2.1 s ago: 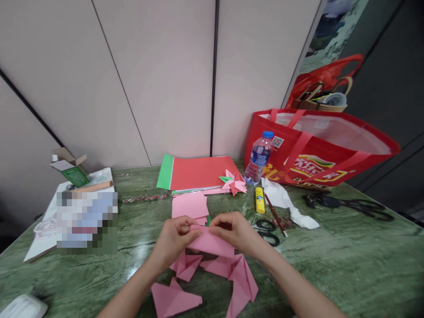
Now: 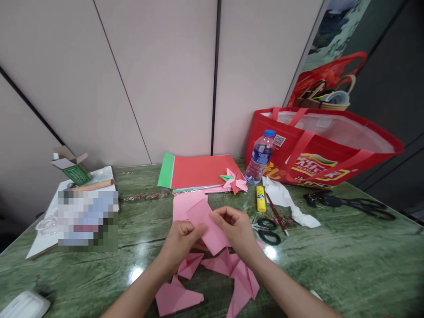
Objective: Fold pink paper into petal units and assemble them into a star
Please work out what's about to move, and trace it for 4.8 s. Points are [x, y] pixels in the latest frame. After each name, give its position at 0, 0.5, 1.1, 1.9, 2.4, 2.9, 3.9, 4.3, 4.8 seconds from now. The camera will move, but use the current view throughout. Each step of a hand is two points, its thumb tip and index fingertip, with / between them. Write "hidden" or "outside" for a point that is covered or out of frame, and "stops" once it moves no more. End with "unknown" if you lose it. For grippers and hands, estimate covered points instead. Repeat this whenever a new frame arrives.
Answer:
pink paper sheet: [209, 227] [205, 223] [199, 217] [201, 214] [202, 230] [206, 230] [209, 229] [221, 210] [218, 221]
left hand: [211, 226]/[204, 245] [211, 230]/[215, 243] [205, 222]/[207, 235] [203, 220]/[194, 237] [202, 231]/[209, 233] [201, 232]/[208, 238] [195, 233]/[203, 233] [191, 224]/[196, 226] [208, 245]/[208, 208]
right hand: [211, 214]/[213, 220] [213, 212]/[212, 220] [210, 222]/[209, 219] [207, 223]/[213, 214] [211, 224]/[206, 225] [216, 222]/[210, 225] [215, 222]/[209, 224] [232, 203]/[228, 204] [223, 208]/[221, 209]

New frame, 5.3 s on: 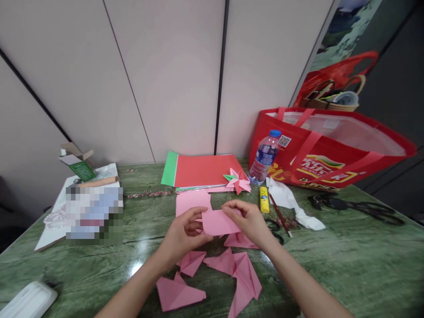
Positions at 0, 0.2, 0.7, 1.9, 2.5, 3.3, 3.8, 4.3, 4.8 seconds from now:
pink paper sheet: [220, 222] [216, 223] [214, 222] [207, 212] [211, 211] [212, 217] stops
left hand: [212, 239]/[210, 211] [209, 228]/[206, 213] [202, 219]/[199, 216] [196, 210]/[191, 226] [202, 213]/[195, 227] [208, 222]/[203, 229] [210, 226]/[208, 226] [212, 230]/[208, 232] [213, 229]/[209, 230]
right hand: [225, 209]/[222, 211] [219, 219]/[217, 213] [215, 241]/[211, 213] [210, 237]/[205, 231] [217, 220]/[215, 223] [215, 222]/[217, 219] stops

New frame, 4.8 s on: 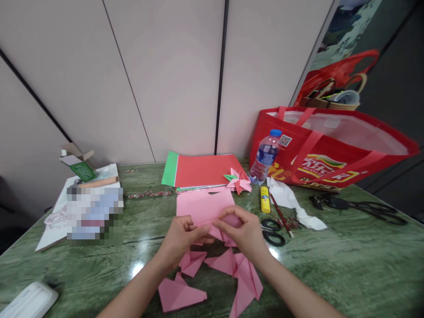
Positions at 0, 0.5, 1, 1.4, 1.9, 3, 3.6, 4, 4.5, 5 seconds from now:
pink paper sheet: [212, 215] [212, 217] [210, 217] [210, 216] [209, 212] [215, 212] [212, 209] [210, 208] [206, 205] [215, 238]
left hand: [213, 229]/[209, 231] [210, 229]/[215, 231] [211, 235]/[220, 236] [214, 231]/[221, 235] [211, 225]/[218, 231] [213, 224]/[221, 235] [208, 221]/[216, 227] [209, 220]/[214, 238] [205, 217]/[207, 235] [210, 236]/[207, 250]
right hand: [215, 221]/[220, 221] [216, 221]/[221, 222] [215, 226]/[220, 225] [216, 222]/[218, 224] [213, 225]/[215, 220] [214, 224]/[233, 191] [216, 221]/[226, 193] [217, 222]/[225, 196] [229, 208]/[234, 192] [224, 213]/[221, 198]

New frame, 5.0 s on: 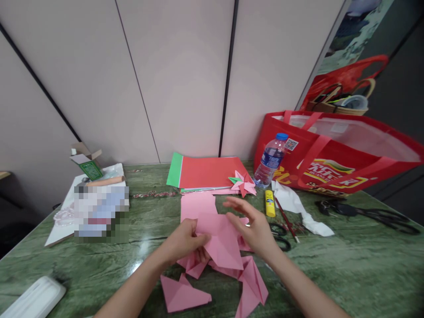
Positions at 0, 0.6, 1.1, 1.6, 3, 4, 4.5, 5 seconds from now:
pink paper sheet: [221, 239] [211, 244] [212, 238] [211, 245] [211, 253] [212, 256] stops
left hand: [216, 237]/[213, 251] [211, 220]/[197, 233] [210, 219]/[205, 233] [211, 221]/[206, 236] [212, 224]/[212, 232] [213, 231]/[215, 235] [216, 230]/[209, 239] [220, 242]/[211, 248]
right hand: [230, 214]/[227, 200] [219, 227]/[217, 222] [225, 224]/[211, 211] [218, 227]/[216, 225] [212, 239]/[215, 231] [212, 241]/[219, 239] [213, 237]/[221, 235] [217, 227]/[215, 227]

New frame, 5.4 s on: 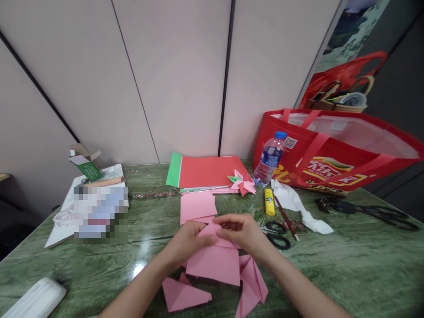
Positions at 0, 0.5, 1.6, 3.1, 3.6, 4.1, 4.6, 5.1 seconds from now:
pink paper sheet: [214, 256] [214, 256] [216, 260] [207, 236] [208, 240] [212, 236] [219, 225] [217, 214]
left hand: [220, 236]/[212, 246] [220, 238]/[212, 246] [215, 226]/[211, 235] [207, 218]/[200, 227] [209, 220]/[199, 229] [209, 222]/[200, 232] [212, 227]/[214, 220] [211, 227]/[216, 222]
right hand: [216, 232]/[212, 223] [216, 232]/[212, 223] [214, 230]/[221, 224] [217, 228]/[212, 226] [216, 227]/[213, 226] [219, 225]/[222, 220] [226, 225]/[219, 226] [224, 224]/[219, 225]

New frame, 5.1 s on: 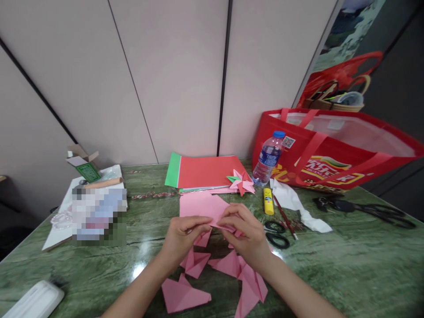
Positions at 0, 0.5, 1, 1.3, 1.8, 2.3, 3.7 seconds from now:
pink paper sheet: [215, 214] [214, 209] [213, 208] [213, 208] [214, 204] stops
left hand: [210, 227]/[215, 222] [205, 223]/[211, 218] [205, 221]/[210, 218] [204, 220]/[209, 218] [207, 219]/[209, 215] [207, 219]/[208, 217] [206, 217]/[206, 208]
right hand: [223, 224]/[218, 225] [221, 223]/[221, 217] [218, 224]/[221, 218] [218, 227]/[219, 222] [219, 222]/[218, 223] [219, 220]/[220, 225] [218, 218]/[220, 228]

